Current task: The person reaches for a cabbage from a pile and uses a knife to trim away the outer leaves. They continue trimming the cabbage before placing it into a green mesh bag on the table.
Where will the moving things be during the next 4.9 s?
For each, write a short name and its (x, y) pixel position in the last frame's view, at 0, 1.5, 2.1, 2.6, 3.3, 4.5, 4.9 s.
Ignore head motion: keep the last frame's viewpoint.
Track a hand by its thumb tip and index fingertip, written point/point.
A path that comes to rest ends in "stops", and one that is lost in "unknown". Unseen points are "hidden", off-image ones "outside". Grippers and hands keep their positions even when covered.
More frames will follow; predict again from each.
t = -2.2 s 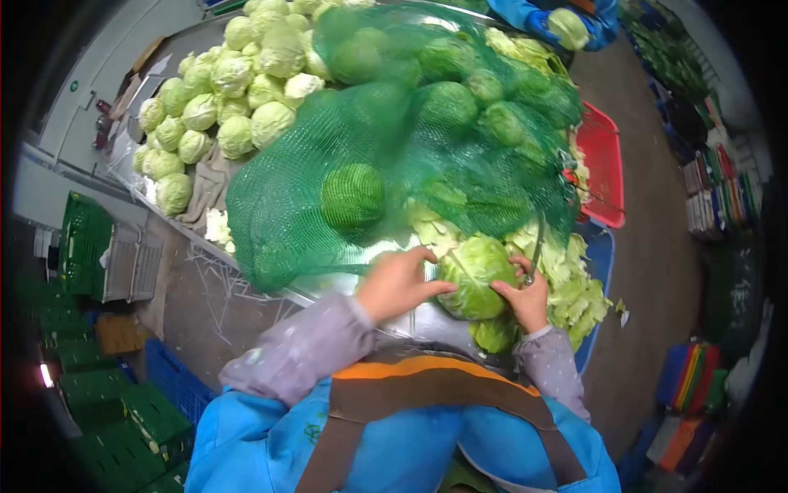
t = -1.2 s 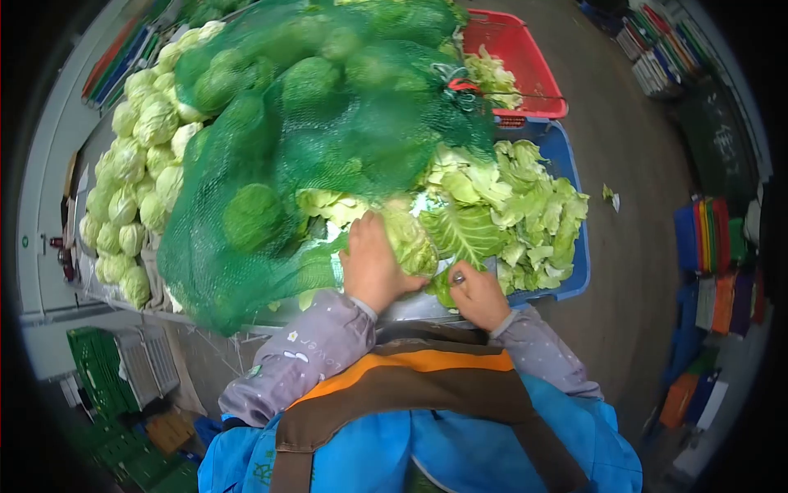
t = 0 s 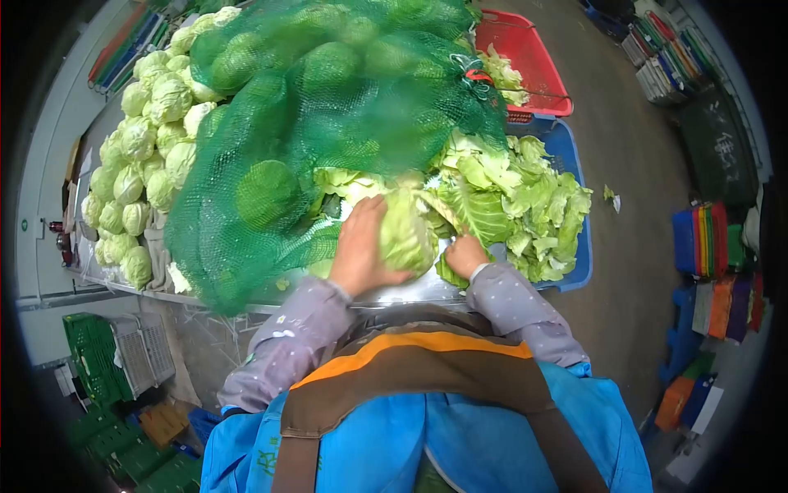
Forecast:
large green cabbage: (403, 237) (396, 258) (404, 241) (401, 257) (397, 233) (402, 250) (404, 244)
curved trimming knife: (449, 238) (423, 206) (421, 192) (425, 197) (444, 230) (448, 170) (433, 223)
left hand: (401, 267)/(375, 203) (406, 254)/(355, 194) (416, 244)/(363, 208) (413, 271)/(373, 211) (406, 237)/(357, 195) (402, 255)/(356, 230) (412, 256)/(381, 192)
right hand: (449, 252)/(456, 237) (422, 243)/(424, 215) (429, 198)/(429, 194) (439, 201)/(440, 189) (436, 243)/(435, 218) (439, 184)/(451, 153) (440, 241)/(446, 207)

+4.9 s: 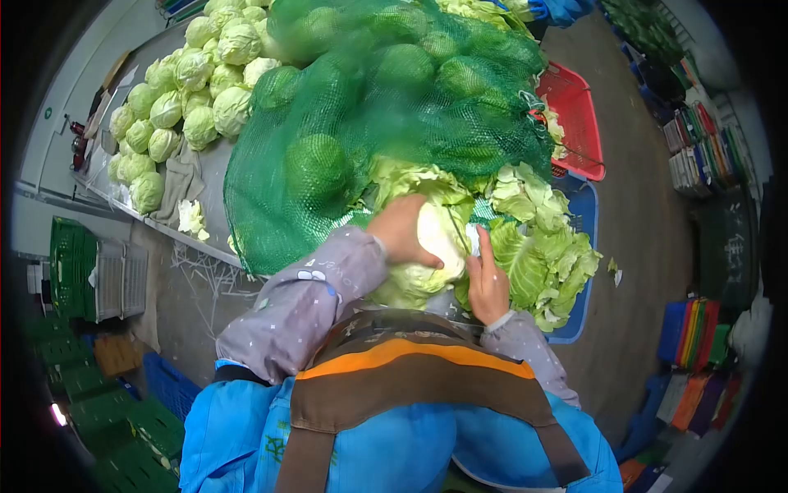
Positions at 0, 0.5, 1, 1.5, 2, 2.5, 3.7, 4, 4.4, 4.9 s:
large green cabbage: (431, 250) (440, 246) (406, 255) (439, 231) (444, 232) (439, 246) (419, 261) (407, 255) (416, 250) (430, 241)
curved trimming knife: (465, 238) (480, 222) (472, 208) (463, 190) (482, 213) (494, 201) (457, 205) (452, 200) (439, 252) (464, 213)
left hand: (436, 263)/(423, 196) (452, 264)/(414, 205) (413, 267)/(366, 227) (432, 261)/(416, 189) (455, 266)/(415, 196) (435, 284)/(428, 204) (407, 296)/(395, 213) (398, 288)/(383, 216) (417, 268)/(391, 210) (439, 258)/(405, 201)
right hand: (468, 257)/(480, 228) (474, 230)/(478, 243) (431, 206)/(456, 199) (449, 224)/(450, 201) (480, 232)/(486, 220) (482, 206)/(503, 205) (431, 235)/(434, 216) (439, 203)/(444, 201) (452, 271)/(468, 234) (463, 227)/(473, 211)

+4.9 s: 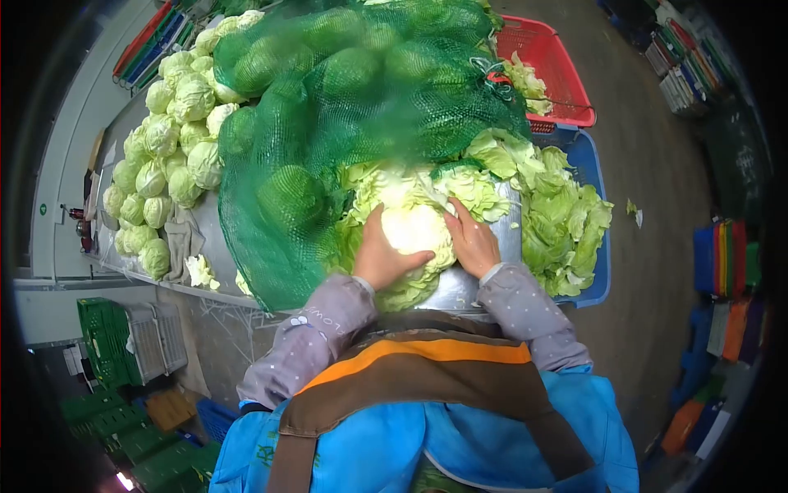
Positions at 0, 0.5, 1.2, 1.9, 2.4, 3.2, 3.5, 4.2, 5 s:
large green cabbage: (415, 242) (416, 258) (428, 233) (435, 221) (433, 266) (417, 242) (413, 241) (376, 245) (313, 247)
curved trimming knife: (443, 203) (422, 172) (458, 188) (442, 194) (416, 142) (501, 263) (533, 226) (432, 206) (422, 209)
left hand: (427, 257)/(382, 207) (418, 287)/(376, 225) (416, 258)/(381, 188) (452, 252)/(406, 181) (422, 305)/(398, 239) (417, 271)/(394, 209) (415, 270)/(392, 212) (384, 271)/(348, 216) (269, 259)/(306, 231)
right hand: (444, 219)/(454, 198) (434, 197)/(436, 187) (451, 242)/(445, 198) (455, 211)/(462, 164) (438, 155)/(436, 146) (504, 250)/(498, 260) (521, 248)/(513, 253) (435, 249)/(434, 228) (428, 249)/(417, 231)

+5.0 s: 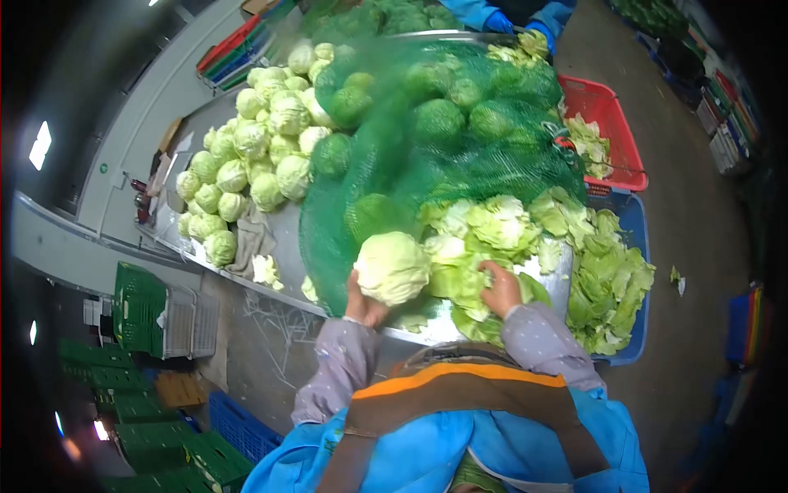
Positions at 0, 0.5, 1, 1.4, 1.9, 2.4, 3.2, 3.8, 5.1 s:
large green cabbage: (392, 267) (406, 266) (416, 271) (414, 284) (437, 285) (472, 283) (424, 254) (350, 283) (198, 138)
curved trimming knife: (494, 247) (491, 243) (535, 203) (515, 214) (491, 226) (500, 222) (533, 209) (488, 211) hidden
left hand: (351, 268)/(385, 253) (350, 262)/(409, 247) (368, 268)/(399, 250) (353, 269)/(407, 256) (386, 248)/(403, 236) (373, 297)/(382, 280) (411, 259)/(447, 253) (345, 256)/(363, 238) (206, 137)/(190, 130)
right hand: (488, 289)/(482, 270) (469, 312)/(474, 248) (486, 242)/(493, 240) (461, 290)/(461, 224) (489, 288)/(457, 238) (513, 260)/(467, 260) (493, 277)/(507, 209) (456, 242)/(458, 237) (409, 273)/(418, 269)

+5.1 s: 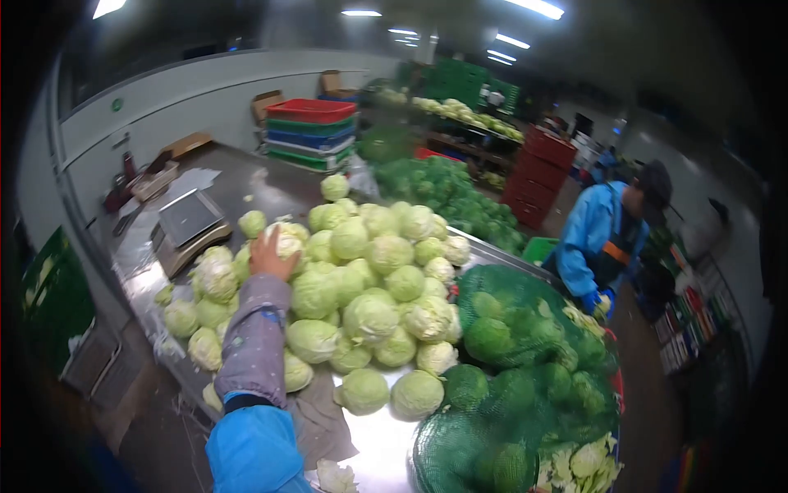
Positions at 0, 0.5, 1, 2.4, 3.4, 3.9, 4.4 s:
large green cabbage: (284, 244) (341, 271) hidden hidden hidden hidden hidden
curved trimming knife: hidden outside (586, 468) outside (579, 473) (580, 486) (583, 478)
small green cabbage: (505, 468) (505, 468) (511, 464) (560, 487) outside outside outside
left hand: (296, 253)/(278, 222) (362, 300)/(350, 273) (508, 451)/(481, 443) outside/(564, 473) outside/(539, 490) outside/(560, 473) outside/(557, 463)
right hand: outside/(523, 492) outside (569, 483)/(572, 469) outside outside/(569, 486) outside/(587, 479) (582, 479)/(580, 471)

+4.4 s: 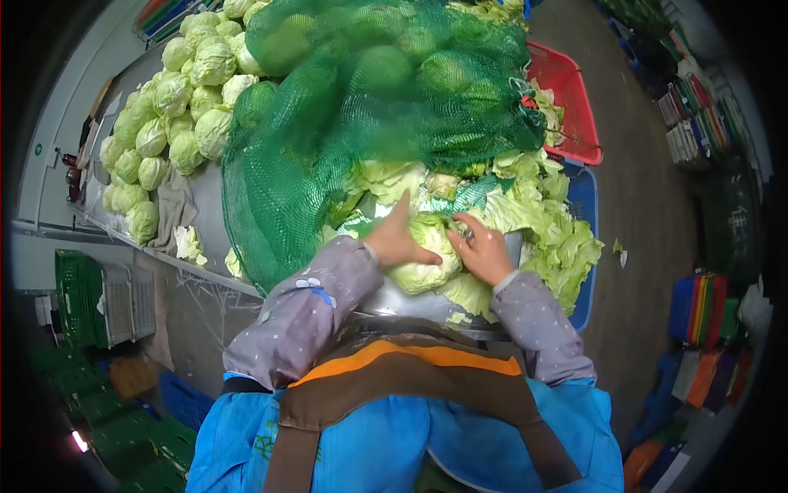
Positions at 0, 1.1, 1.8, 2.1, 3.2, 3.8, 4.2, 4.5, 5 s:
curved trimming knife: (462, 229) (438, 220) (450, 219) (455, 248) (452, 237) (440, 259) (441, 245) (448, 225) (466, 222)
small green cabbage: (425, 254) (425, 258) (409, 258) (424, 248) (410, 266) (412, 263) (414, 256) (414, 260) (409, 272)
left hand: (440, 265)/(405, 192) (440, 277)/(400, 219) (388, 281)/(355, 227) (434, 279)/(398, 217) (376, 247)/(354, 245) (416, 296)/(378, 243) (423, 290)/(387, 233) (424, 295)/(386, 237) (396, 307)/(391, 240)
right hand: (455, 231)/(458, 214) (452, 246)/(458, 226) (427, 268)/(435, 234) (456, 264)/(467, 233) (422, 290)/(436, 245) (444, 272)/(456, 241) (443, 264)/(453, 242) (447, 254)/(442, 250) (457, 246)/(465, 231)

